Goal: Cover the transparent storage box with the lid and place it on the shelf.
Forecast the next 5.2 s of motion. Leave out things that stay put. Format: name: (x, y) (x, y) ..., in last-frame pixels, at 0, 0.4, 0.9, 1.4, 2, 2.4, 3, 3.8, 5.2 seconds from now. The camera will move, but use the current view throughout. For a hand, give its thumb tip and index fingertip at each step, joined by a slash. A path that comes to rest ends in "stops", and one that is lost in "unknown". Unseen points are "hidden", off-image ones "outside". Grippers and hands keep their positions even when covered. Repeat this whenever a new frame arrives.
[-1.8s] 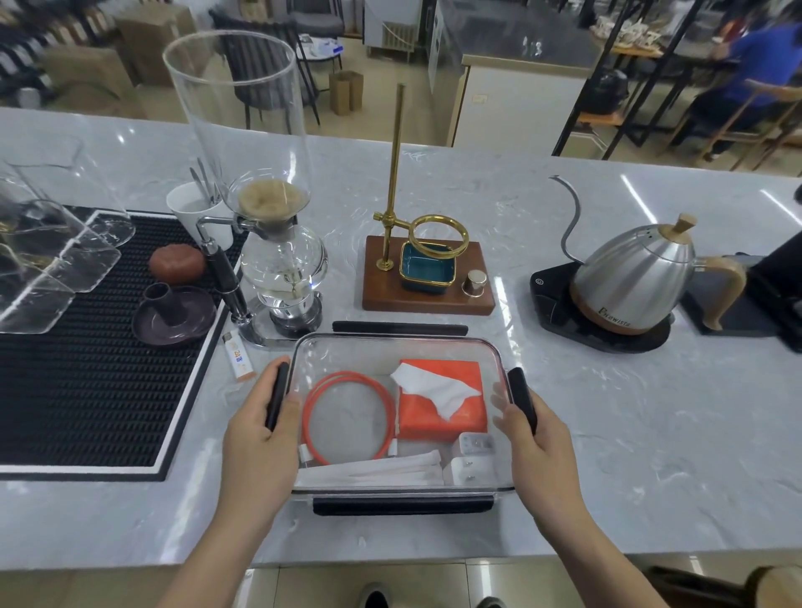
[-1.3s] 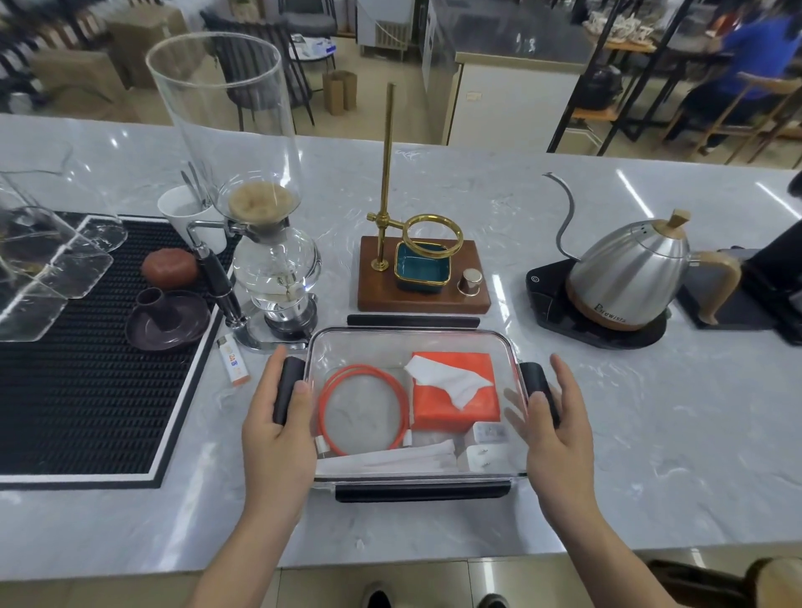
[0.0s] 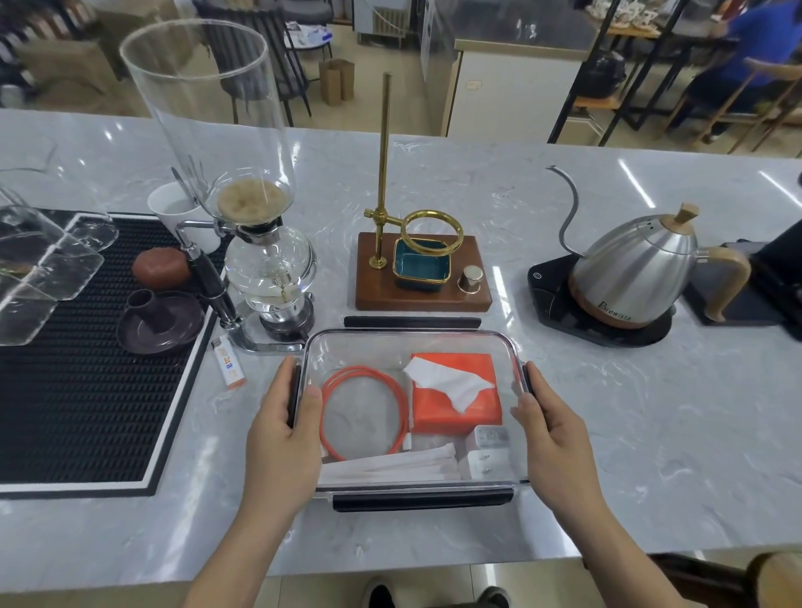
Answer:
transparent storage box with black-latched lid: (412, 412) (412, 415) (413, 412) (413, 412) (412, 410) (415, 411) (416, 413) (349, 438) hidden
left hand: (314, 386)/(294, 350) (400, 418)/(406, 384) (445, 524)/(433, 424) (443, 515)/(434, 423) (440, 514)/(435, 426) (356, 407)/(359, 391) (285, 420)/(316, 403) (179, 540)/(228, 486) unknown
right hand: (525, 395)/(526, 361) (475, 389)/(459, 359) (428, 358)/(424, 321) (425, 342)/(427, 315) (422, 339)/(424, 318) (508, 326)/(501, 306) (536, 411)/(501, 408) (470, 367)/(440, 376) unknown

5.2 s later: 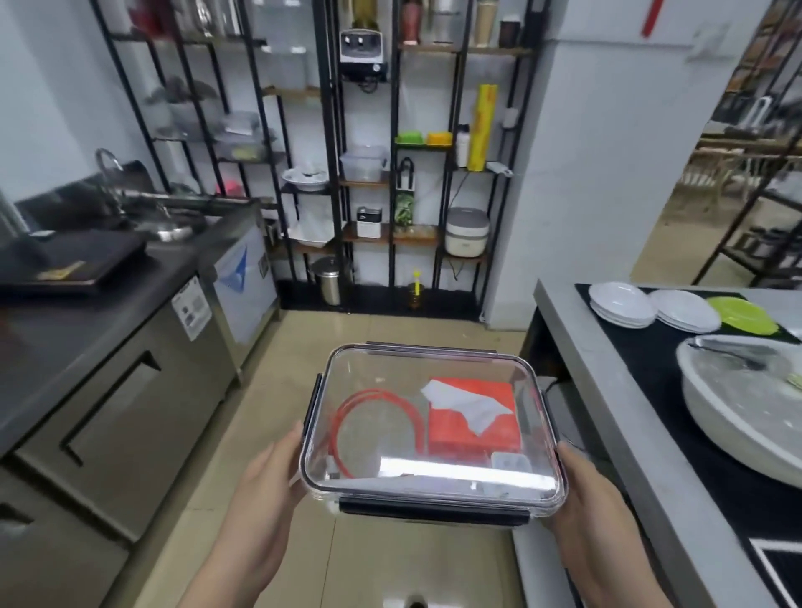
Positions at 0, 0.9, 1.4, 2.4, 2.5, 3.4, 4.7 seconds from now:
transparent storage box with black-latched lid: (432, 431) (371, 236) (348, 181) (361, 145) (360, 145) (356, 134) (360, 139)
left hand: (305, 424)/(337, 423) (310, 230)/(322, 232) (302, 180)/(309, 182) (334, 145)/(331, 147) (333, 146)/(331, 144) (333, 136)/(331, 136) (343, 152)/(336, 138)
right hand: (549, 441)/(518, 440) (416, 241)/(414, 239) (388, 179)/(384, 183) (381, 150)/(387, 150) (380, 150)/(386, 149) (367, 151)/(380, 140) (369, 149)/(386, 146)

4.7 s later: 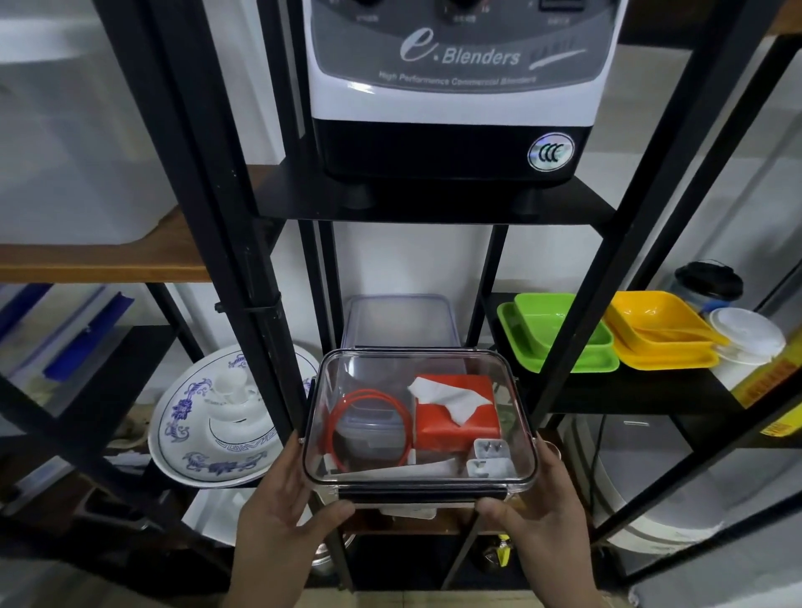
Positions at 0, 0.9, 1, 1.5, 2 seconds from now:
transparent storage box with black-latched lid: (419, 426) (416, 387) (415, 386) (414, 371) (415, 350)
left hand: (353, 527)/(314, 435) (357, 455)/(320, 419) (359, 459)/(328, 431) (359, 450)/(349, 423) (368, 426)/(354, 394)
right hand: (474, 517)/(518, 434) (477, 462)/(509, 431) (474, 466)/(498, 443) (472, 452)/(474, 433) (470, 421)/(471, 401)

